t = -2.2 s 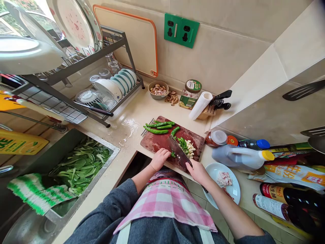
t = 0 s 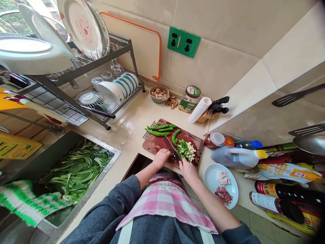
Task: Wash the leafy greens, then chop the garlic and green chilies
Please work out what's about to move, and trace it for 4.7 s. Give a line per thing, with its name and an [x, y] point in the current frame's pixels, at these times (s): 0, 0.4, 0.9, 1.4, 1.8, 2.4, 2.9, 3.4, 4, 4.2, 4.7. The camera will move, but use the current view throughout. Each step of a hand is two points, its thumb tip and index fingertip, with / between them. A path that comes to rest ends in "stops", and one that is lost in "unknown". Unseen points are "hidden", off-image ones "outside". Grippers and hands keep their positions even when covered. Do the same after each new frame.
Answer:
cleaver with black handle: [176, 155] [183, 165] [193, 161] [191, 160] [188, 155] [184, 153] [184, 154] [184, 151] [180, 150] stops
curved green chili: [175, 135] [175, 135] [176, 133] [177, 139] [176, 151] [176, 151] [170, 145] [170, 147] [170, 149] [173, 152] [174, 152]
left hand: [171, 155]/[171, 156] [174, 133]/[172, 133] [177, 128]/[175, 127] [172, 144]/[173, 143] [174, 152]/[174, 151] [175, 152]/[174, 150] [172, 153]/[173, 152] [173, 154]/[176, 153] [173, 155]/[174, 154] [170, 152]/[173, 151] [173, 152]/[174, 152]
right hand: [181, 161]/[182, 163] [192, 172]/[192, 175] [196, 168]/[195, 171] [196, 167]/[194, 169] [193, 163]/[192, 164] [187, 161]/[187, 163] [188, 159]/[187, 162] [187, 159]/[187, 162] [185, 159]/[185, 161] stops

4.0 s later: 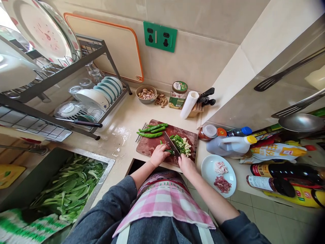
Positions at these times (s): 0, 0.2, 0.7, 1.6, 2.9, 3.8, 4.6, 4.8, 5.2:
cleaver with black handle: [175, 148] [177, 148] [176, 147] [176, 147] [177, 145] [175, 144] [176, 154] [183, 152] [180, 152]
long green chili: [150, 135] [150, 135] [150, 135] [150, 135] [150, 135] [150, 135] [152, 134] [153, 137] [162, 147]
left hand: [169, 154]/[170, 153] [166, 152]/[168, 151] [168, 152]/[170, 151] [169, 151]/[170, 151] [171, 150]/[172, 151] [170, 150]/[171, 150] [152, 136]/[153, 133] [154, 139]/[155, 137] [165, 150]/[167, 148]

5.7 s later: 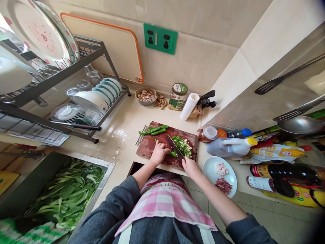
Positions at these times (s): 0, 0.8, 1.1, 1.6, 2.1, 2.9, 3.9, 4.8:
long green chili: [167, 150] [163, 151] [165, 150] [167, 151] [169, 152] [170, 153] [173, 155] [173, 156]

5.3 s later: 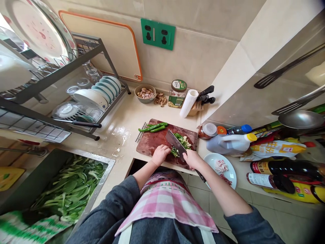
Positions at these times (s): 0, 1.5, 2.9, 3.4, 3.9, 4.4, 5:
cleaver with black handle: [179, 147] [176, 148] [175, 147] [178, 160] [178, 149] [184, 145] [189, 152]
left hand: [170, 153]/[170, 153] [170, 155]/[170, 155] [171, 153]/[173, 152] [150, 148]/[152, 146] [147, 135]/[148, 129] [156, 131]/[157, 124] [150, 136]/[149, 131]
right hand: [183, 153]/[184, 156] [181, 156]/[182, 158] [179, 156]/[179, 159] [189, 162]/[191, 165] [181, 155]/[183, 158] [185, 152]/[186, 156] [183, 162]/[185, 159]

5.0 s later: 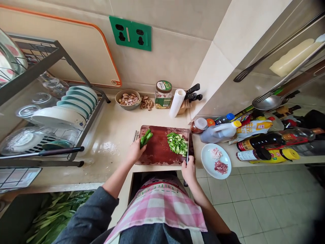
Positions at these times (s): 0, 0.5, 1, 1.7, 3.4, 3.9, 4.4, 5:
cleaver with black handle: [188, 150] [185, 134] [188, 138] [190, 148] hidden hidden [191, 146] [173, 145]
green chili: [147, 138] [144, 145] [144, 149] [153, 145] [153, 145] [153, 145] [153, 145] [162, 149]
pair of green chilies: [144, 138] [139, 147] [140, 152] [142, 143] [119, 136] [144, 103] [149, 99] [150, 104]
left hand: [146, 145]/[144, 140] [143, 153]/[142, 151] [145, 157]/[142, 156] [147, 144]/[145, 146] [124, 130]/[123, 128] [148, 102]/[146, 100] [150, 109]/[149, 106] [161, 150]/[162, 146]
right hand: [186, 162]/[186, 158] [193, 142]/[190, 138] [194, 143]/[190, 139] [194, 158]/[194, 156] unknown

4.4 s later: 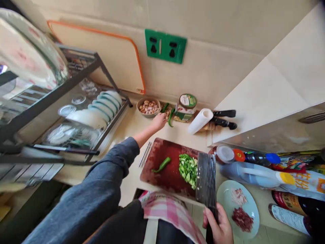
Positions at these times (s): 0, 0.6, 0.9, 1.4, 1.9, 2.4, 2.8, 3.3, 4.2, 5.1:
cleaver with black handle: [207, 188] [184, 176] [182, 175] [181, 173] [182, 173] [182, 171] [182, 173] [183, 171] [183, 175] [184, 175]
green chili: [162, 165] [171, 175] [172, 174] [170, 174] [173, 174] [175, 176] [176, 179] [177, 176] [177, 181] [176, 183]
left hand: [167, 125]/[167, 121] [170, 177]/[172, 172] [170, 176]/[171, 174] [170, 179]/[171, 177] [171, 176]/[172, 175] [173, 178]/[174, 177] [173, 180]/[174, 179] [175, 180]/[174, 177] [174, 184]/[175, 181] [174, 186]/[175, 185]
right hand: [205, 213]/[207, 211] [192, 191]/[189, 186] [188, 190]/[187, 189] [188, 187]/[187, 187] [188, 186]/[188, 186] [188, 186]/[188, 186] [188, 186]/[188, 186] [189, 183]/[188, 185] [189, 187]/[189, 188] [189, 186]/[189, 188]

